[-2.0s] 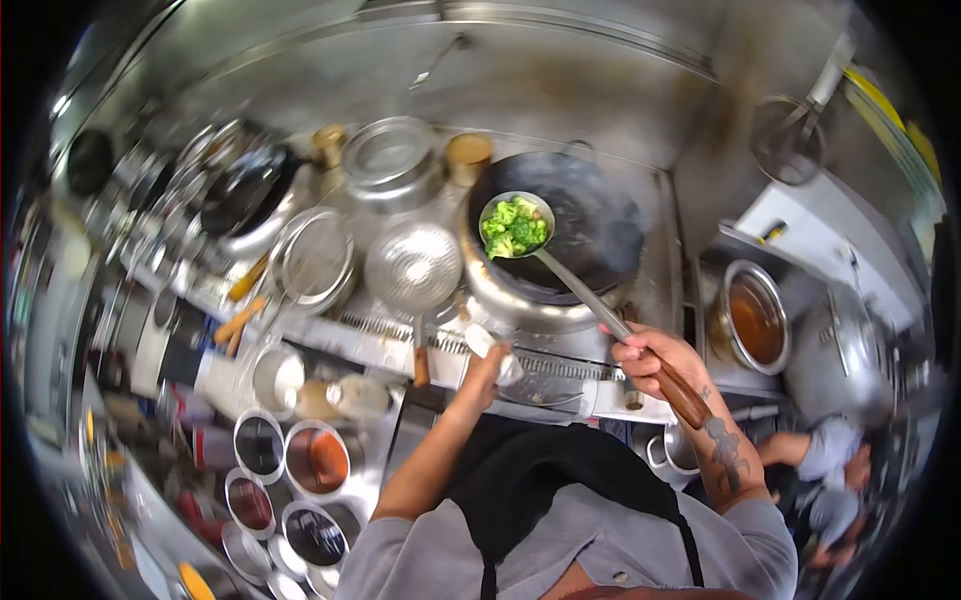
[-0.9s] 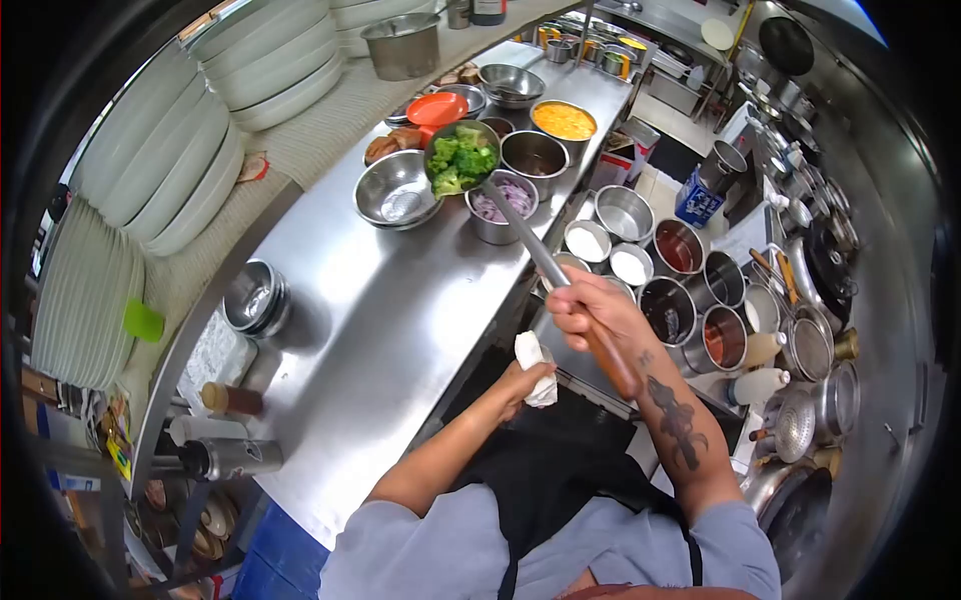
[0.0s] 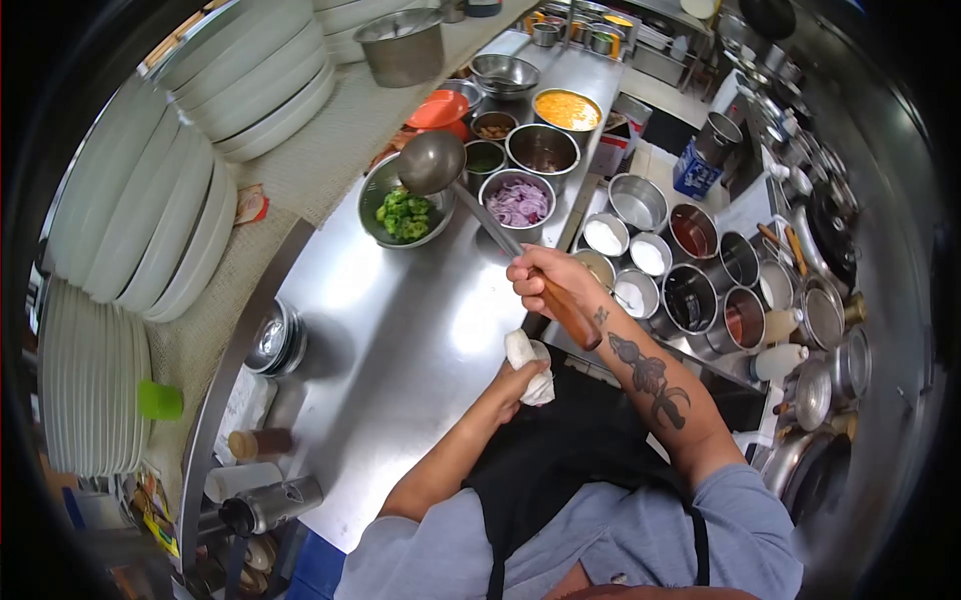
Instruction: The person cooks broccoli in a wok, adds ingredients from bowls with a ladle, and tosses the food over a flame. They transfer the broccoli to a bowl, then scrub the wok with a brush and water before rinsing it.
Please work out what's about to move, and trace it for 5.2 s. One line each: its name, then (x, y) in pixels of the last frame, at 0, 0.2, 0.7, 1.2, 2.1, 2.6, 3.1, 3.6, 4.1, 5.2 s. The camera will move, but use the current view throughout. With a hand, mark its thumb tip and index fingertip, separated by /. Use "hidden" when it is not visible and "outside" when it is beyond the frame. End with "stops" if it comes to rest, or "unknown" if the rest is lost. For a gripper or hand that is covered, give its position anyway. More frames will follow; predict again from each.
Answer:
long steel ladle with wooden handle: (493, 228) (554, 250) (846, 436) (837, 538) (875, 407) (878, 377) (880, 443) (859, 523) (827, 542) (801, 549)
white cloth: (529, 367) (548, 373) (653, 412) (746, 428) (773, 437) stops
left hand: (546, 362)/(543, 357) (577, 372)/(575, 369) (714, 437)/(705, 434) (776, 453)/(773, 446) (819, 422)/(823, 417) (891, 393)/(894, 390) (862, 441)/(859, 444) (836, 486)/(837, 488) (834, 496)/(831, 497) (809, 502)/(810, 496)
right hand: (519, 258)/(515, 263) (587, 283)/(567, 283) (821, 492)/(823, 459) (817, 556)/(823, 545) (867, 410)/(866, 411) (862, 391)/(860, 388) (876, 461)/(875, 451) (843, 543)/(845, 535) (792, 566)/(800, 568) (764, 562)/(771, 567)

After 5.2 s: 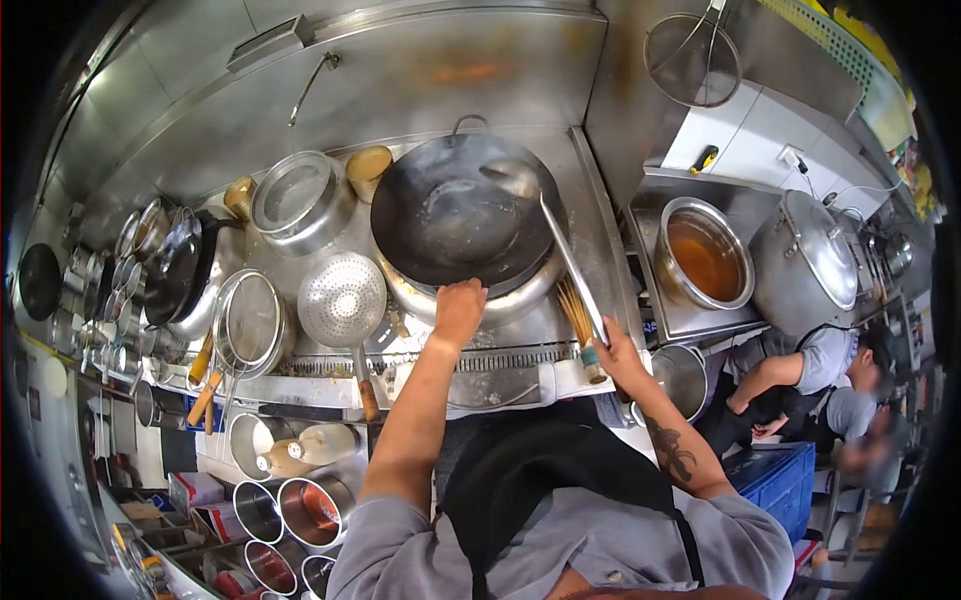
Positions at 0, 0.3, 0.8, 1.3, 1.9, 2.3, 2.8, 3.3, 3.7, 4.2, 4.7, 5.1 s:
long steel ladle with wooden handle: (565, 252) (556, 266) (496, 207) (323, 174) (293, 197) (375, 187) (500, 179) (543, 220) (463, 264) (432, 258) (406, 254) (400, 265)
bamboo wok brush: (580, 330) (580, 330) (580, 330) (580, 330) (580, 330) (580, 330) (580, 330) (580, 330) (580, 330) (597, 311) (617, 282) (476, 230)
left hand: (487, 292)/(477, 296) (485, 292)/(475, 297) (488, 291)/(481, 294) (401, 360)/(393, 340) (365, 334)/(358, 322) (368, 204)/(374, 209) (446, 191)/(449, 193) (471, 200)/(475, 210) (474, 255)/(473, 261) (407, 291)/(411, 270) (348, 291)/(350, 281) (353, 299)/(349, 293)
right hand: (597, 339)/(603, 317) (591, 345)/(593, 324) (532, 273)/(529, 265) (331, 199)/(336, 204) (307, 189)/(307, 193) (423, 195)/(403, 206) (560, 248)/(541, 236) (554, 273)/(547, 264) (520, 315)/(525, 303) (594, 333)/(600, 330) (638, 302)/(622, 313) (514, 246)/(516, 230)

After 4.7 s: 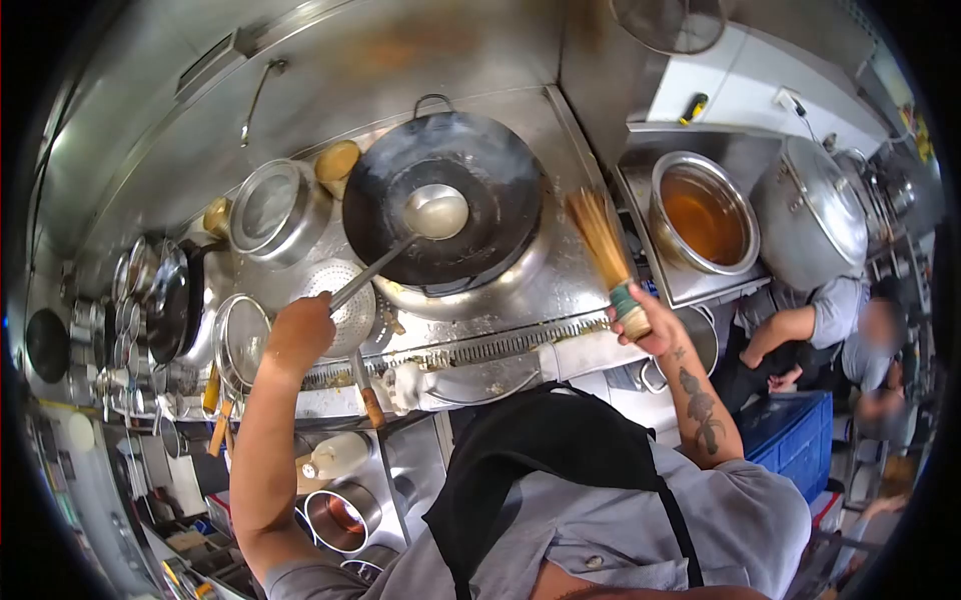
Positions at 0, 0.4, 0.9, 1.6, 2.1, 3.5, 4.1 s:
bamboo wok brush: (608, 262) (447, 223) (436, 227) (460, 211) (472, 227) (452, 158) (459, 166)
left hand: (323, 318)/(323, 306) (329, 326)/(324, 318) (339, 332)/(337, 319) (322, 333)/(326, 304) (301, 303)/(302, 297) (335, 341)/(326, 348) (350, 357)/(340, 354)
right hand: (633, 283)/(617, 296) (492, 234)/(492, 216) (484, 224)/(481, 216) (489, 222)/(501, 208) (512, 231)/(511, 216) (498, 171)/(500, 167) (493, 191)/(500, 177)

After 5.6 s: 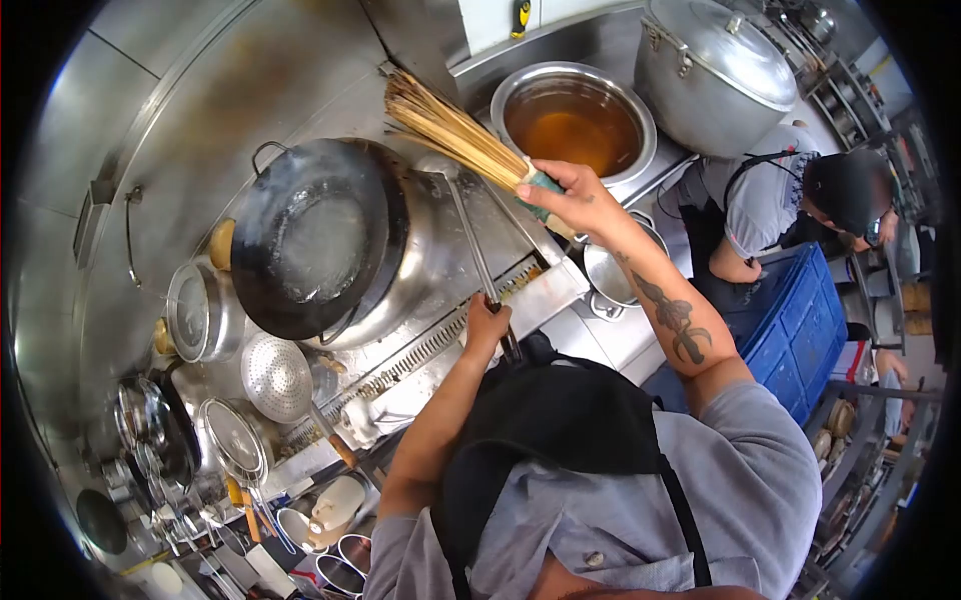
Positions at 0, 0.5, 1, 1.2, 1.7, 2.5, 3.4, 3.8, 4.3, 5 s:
long steel ladle with wooden handle: (473, 247) (514, 243) (514, 243) (514, 243) (514, 243) (510, 243) (484, 269) stops
bamboo wok brush: (473, 147) (410, 160) (297, 236) (314, 212) (481, 281) (482, 291) (478, 282) (314, 265) (292, 307) (297, 309)
left hand: (506, 304)/(494, 303) (399, 293)/(387, 277) (347, 322)/(344, 327) (345, 326)/(341, 327) (349, 322)/(345, 321) (348, 322)/(345, 321) (346, 328)/(340, 328) (342, 330)/(339, 335) stops
right hand: (522, 192)/(515, 178) (469, 211)/(469, 189) (332, 241)/(314, 217) (346, 244)/(340, 210) (502, 320)/(513, 300) (561, 329)/(568, 315) (494, 311)/(498, 305) (362, 293)/(338, 255) (301, 300)/(300, 289) (309, 303)/(313, 291)

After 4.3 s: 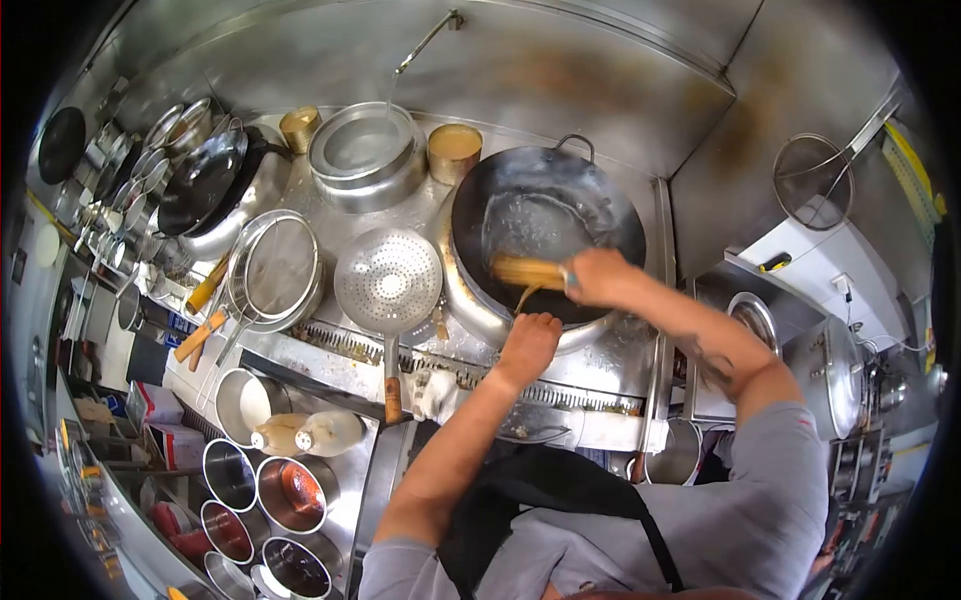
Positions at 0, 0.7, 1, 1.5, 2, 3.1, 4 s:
bamboo wok brush: (533, 273) (533, 278) (532, 257) (561, 244) (573, 252) (549, 271) (580, 219)
right hand: (573, 285)/(572, 276) (573, 294)/(575, 287) (560, 281)/(563, 272) (586, 265)/(589, 258) (598, 273)/(600, 267) (572, 287)/(574, 277) (595, 249)/(602, 243)

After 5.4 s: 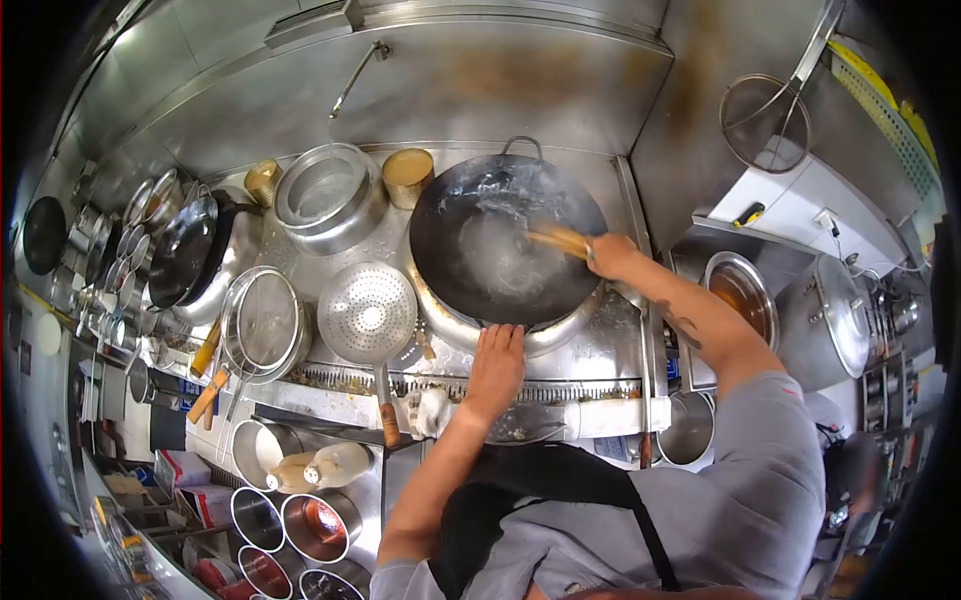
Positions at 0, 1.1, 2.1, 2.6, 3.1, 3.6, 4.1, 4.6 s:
bamboo wok brush: (565, 243) (560, 250) (559, 244) (483, 226) (463, 230) (466, 267) (551, 278) (510, 212)
left hand: (520, 352)/(519, 326) (522, 363)/(518, 327) (526, 342)/(519, 332) (528, 337)/(519, 341) (525, 333)/(523, 336) (526, 340)/(524, 339) (517, 338)/(519, 331) (515, 338)/(519, 329)
right hand: (591, 263)/(588, 248) (593, 270)/(590, 251) (580, 273)/(585, 269) (506, 250)/(510, 240) (488, 259)/(493, 255) (497, 287)/(505, 286) (588, 292)/(592, 284) (529, 235)/(536, 228)

